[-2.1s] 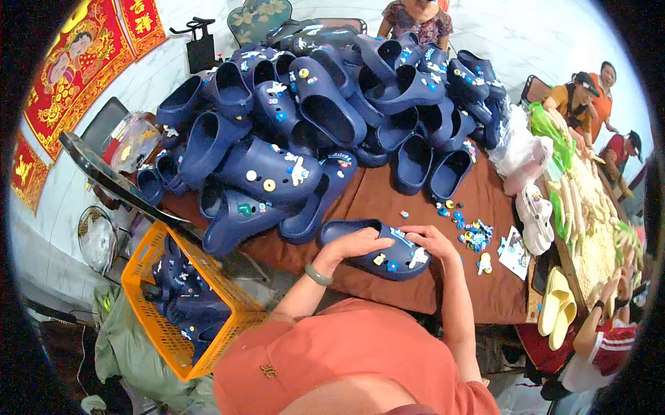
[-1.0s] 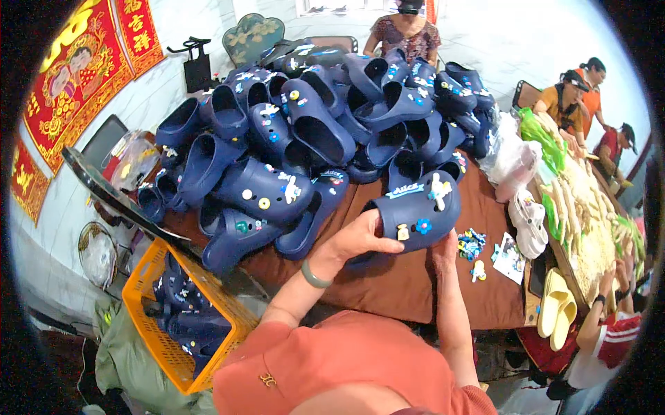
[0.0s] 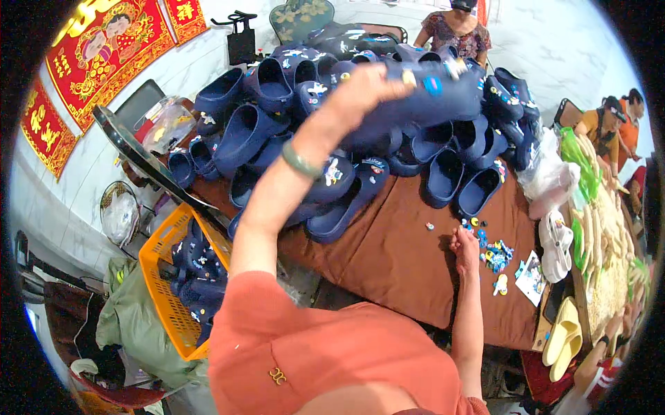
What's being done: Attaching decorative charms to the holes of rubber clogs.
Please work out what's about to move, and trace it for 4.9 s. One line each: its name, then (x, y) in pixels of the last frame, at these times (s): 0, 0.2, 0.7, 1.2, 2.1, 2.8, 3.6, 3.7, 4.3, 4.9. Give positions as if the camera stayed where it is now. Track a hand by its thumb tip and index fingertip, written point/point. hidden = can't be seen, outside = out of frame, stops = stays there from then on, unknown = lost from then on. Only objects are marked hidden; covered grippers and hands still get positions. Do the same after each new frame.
navy clog with Alice charm: (416, 98) (348, 30) (324, 64) stops
navy clog with rabbit and blue flower charms: (422, 69) (422, 69) (422, 69) (422, 69) (422, 69) (422, 69) (422, 69) (422, 69) (429, 76) (436, 257)
left hand: (411, 89)/(411, 86) (358, 25)/(343, 23) (372, 82)/(355, 74) (491, 184)/(481, 184) (454, 218)/(447, 220) (457, 212)/(450, 217) (454, 210)/(448, 215) (465, 193)/(459, 198) (412, 85)/(407, 65) (406, 243)/(417, 232)
right hand: (461, 227)/(456, 231) (459, 224)/(453, 229) (465, 229)/(461, 231) (459, 231)/(453, 235) (458, 235)/(454, 237) (473, 231)/(466, 231) (452, 228)/(445, 230) (453, 228)/(447, 230) (451, 229)/(445, 230) (486, 231)/(466, 218)

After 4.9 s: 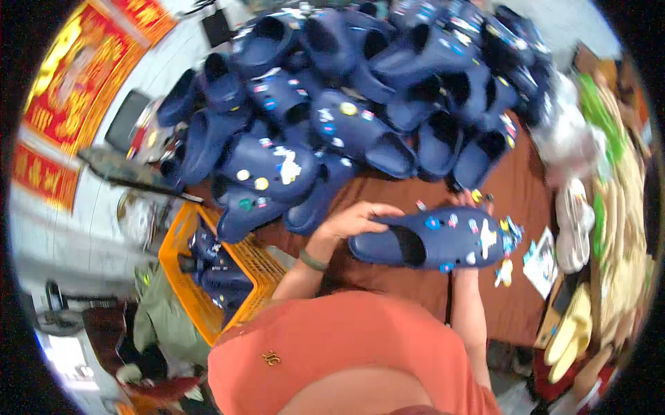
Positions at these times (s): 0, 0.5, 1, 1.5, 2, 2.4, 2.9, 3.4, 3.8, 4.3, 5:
navy clog with rabbit and blue flower charms: (428, 239) (413, 245) (409, 245) (408, 243) (406, 243) (408, 239) (400, 241) stops
navy clog with yellow round charm: (362, 133) (362, 133) (344, 130) (364, 104) (373, 24) hidden hidden hidden hidden hidden hidden
white rabbit charm: (486, 239) (470, 234) (465, 233) (464, 232) (460, 234) (458, 227) (451, 228) hidden hidden hidden hidden
blue flower charm: (447, 267) (435, 262) (429, 263) (426, 260) (421, 263) (412, 258) (418, 257) (416, 258) (422, 256) (408, 253) (408, 253)
blue bow charm: (433, 223) (418, 223) (409, 224) (408, 223) (403, 226) (396, 218) (397, 221) (396, 223) (400, 219) (392, 220) (392, 220)
white heart charm: (471, 258) (458, 252) (452, 252) (450, 251) (445, 252) (439, 247) (439, 246) hidden hidden hidden hidden
left hand: (387, 232)/(401, 214) (375, 176)/(378, 171) (361, 168)/(364, 160) (342, 136)/(343, 122) (363, 37)/(335, 13) (392, 212)/(394, 212) (411, 257)/(419, 245) (410, 263)/(418, 250) (407, 256)/(416, 254) (399, 250)/(405, 240) (399, 252)/(407, 241)
right hand: (486, 208)/(463, 190) (495, 206)/(477, 190) (490, 204)/(471, 192) (488, 203)/(472, 196) (484, 204)/(469, 199) (478, 199)/(474, 194) (472, 201)/(457, 201) (437, 216)/(450, 218) (447, 202)/(459, 211) (439, 206)/(450, 213) (433, 209)/(440, 217)

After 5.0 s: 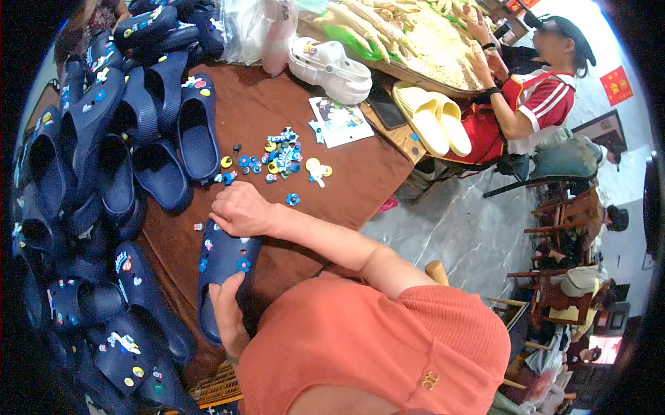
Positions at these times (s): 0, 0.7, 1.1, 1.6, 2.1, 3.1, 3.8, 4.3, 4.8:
white rabbit charm: hidden (262, 170) hidden hidden hidden (259, 185) stops
blue flower charm: (243, 265) (247, 260) (254, 263) (257, 260) (261, 263) stops
blue bow charm: (204, 266) (204, 261) (211, 262) (213, 255) (216, 258) hidden hidden hidden hidden
white heart charm: hidden (246, 233) (253, 236) (259, 234) (261, 237) hidden (261, 240) (261, 235) hidden
small round pink and blue charm: hidden (208, 241) (214, 242) (219, 239) (222, 240) hidden (221, 241) stops
left hand: (237, 276)/(232, 259) (228, 258)/(238, 255) (235, 265)/(242, 260) (239, 264)/(249, 266) (248, 266)/(245, 251) (249, 272)/(249, 255) (243, 267)/(245, 254) (243, 271)/(246, 263) (242, 268)/(246, 256)
right hand: (214, 218)/(226, 214) (245, 174)/(251, 169) (238, 223)/(223, 206) (227, 224)/(221, 217) (208, 219)/(200, 221) (214, 254)/(221, 244) (274, 195)/(274, 195) (265, 246)/(249, 231) (284, 161)/(281, 186)

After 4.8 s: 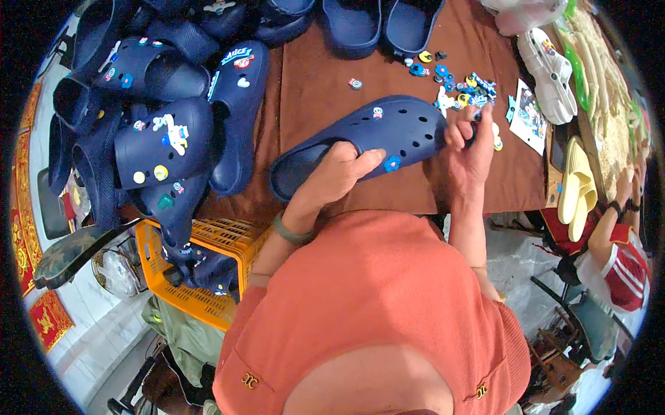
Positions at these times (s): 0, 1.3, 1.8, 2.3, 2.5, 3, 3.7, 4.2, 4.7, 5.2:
navy clog with rabbit and blue flower charms: (359, 143) (356, 144) (358, 145) (344, 152) (356, 146) (367, 137) (366, 139) (364, 142) (363, 141) (351, 141)
white rabbit charm: (444, 102) (444, 102) (444, 102) (444, 102) (444, 102) (444, 102) hidden hidden (435, 114) (417, 116)
left hand: (379, 152)/(386, 146) (374, 141)/(386, 134) (369, 162)/(380, 141) (353, 147)/(364, 131) (345, 172)/(355, 153) (359, 125)/(376, 133) (386, 179)/(390, 145) (386, 181)/(389, 146) (386, 178)/(394, 146) (389, 179)/(393, 140)
right hand: (490, 105)/(473, 121) (402, 84)/(401, 80) (373, 121)/(373, 106) (362, 90)/(375, 94) (408, 75)/(402, 82) (504, 77)/(488, 78) (439, 111)/(439, 86) (447, 96)/(451, 80) (438, 113)/(438, 95) (417, 113)/(421, 107)

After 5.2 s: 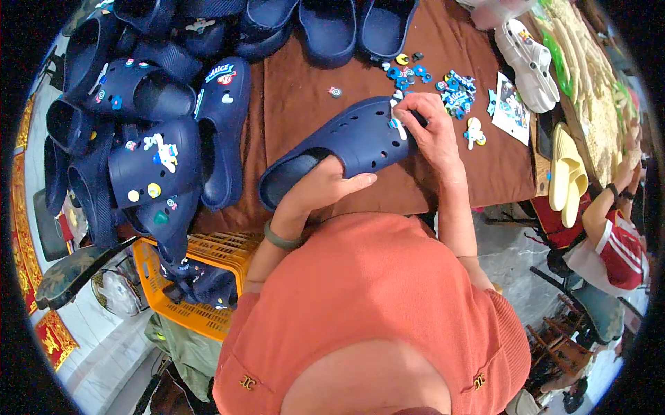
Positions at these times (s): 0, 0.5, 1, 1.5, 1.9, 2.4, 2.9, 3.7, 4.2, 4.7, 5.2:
navy clog with rabbit and blue flower charms: (335, 147) (349, 144) (344, 145) (341, 138) (347, 149) (337, 151) (339, 141) (340, 143) (352, 136) stops
white rabbit charm: (398, 117) (406, 118) (402, 123) (399, 128) (402, 141) (399, 150) (405, 133) (400, 133) (410, 111) stops
blue flower charm: (442, 136) (442, 136) (442, 136) (442, 136) (442, 136) (442, 136) (442, 136) (442, 136) (442, 136) (447, 139) (412, 132)
left hand: (374, 181)/(375, 143) (371, 177)/(368, 149) (345, 175)/(349, 156) (340, 173)/(346, 154) (345, 186)/(346, 166) (345, 197)/(345, 173) (351, 183)/(354, 170) (345, 175)/(347, 165) (368, 161)/(369, 150) (371, 161)/(370, 155) (369, 151)/(373, 150)
right hand: (398, 115)/(401, 109) (405, 116)/(405, 108) (396, 134)/(394, 125) (396, 139)/(398, 125) (398, 140)/(405, 113) (392, 151)/(399, 114) (409, 143)/(414, 113) (399, 143)/(389, 127) (452, 120)/(452, 112) (441, 144)/(449, 132) (409, 140)/(414, 124)

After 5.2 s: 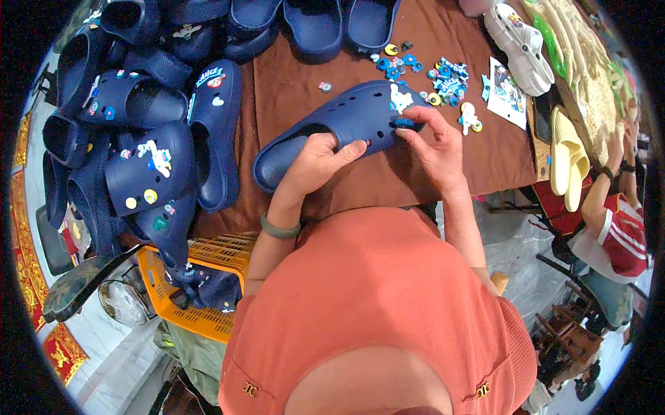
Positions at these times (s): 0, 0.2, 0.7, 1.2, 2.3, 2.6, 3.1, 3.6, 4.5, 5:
blue flower charm: (404, 122) (399, 124) (389, 124) (390, 125) (392, 126) (394, 128) (394, 126) (392, 126) (390, 123) hidden
yellow round charm: (434, 99) (434, 99) (434, 99) (434, 99) (434, 99) (436, 109) (447, 117) stops
small blue charm: hidden hidden hidden hidden hidden hidden hidden (438, 114) (374, 140) (371, 145)
left hand: (362, 144)/(367, 143) (365, 145)/(368, 143) (367, 149)/(368, 146) (358, 149)/(360, 148) (355, 148)/(357, 145) (362, 149)/(356, 149) (359, 150)/(360, 146) (354, 142)/(341, 156) (370, 149)/(362, 139) (368, 148)/(350, 144)
right hand: (403, 131)/(407, 115) (399, 130)/(403, 116) (416, 146)/(400, 123) (404, 158)/(391, 125) (451, 107)/(455, 100) (432, 114)/(437, 101) (433, 116)/(435, 101) (438, 122)/(436, 107) (388, 157)/(376, 139) (385, 145)/(385, 130)

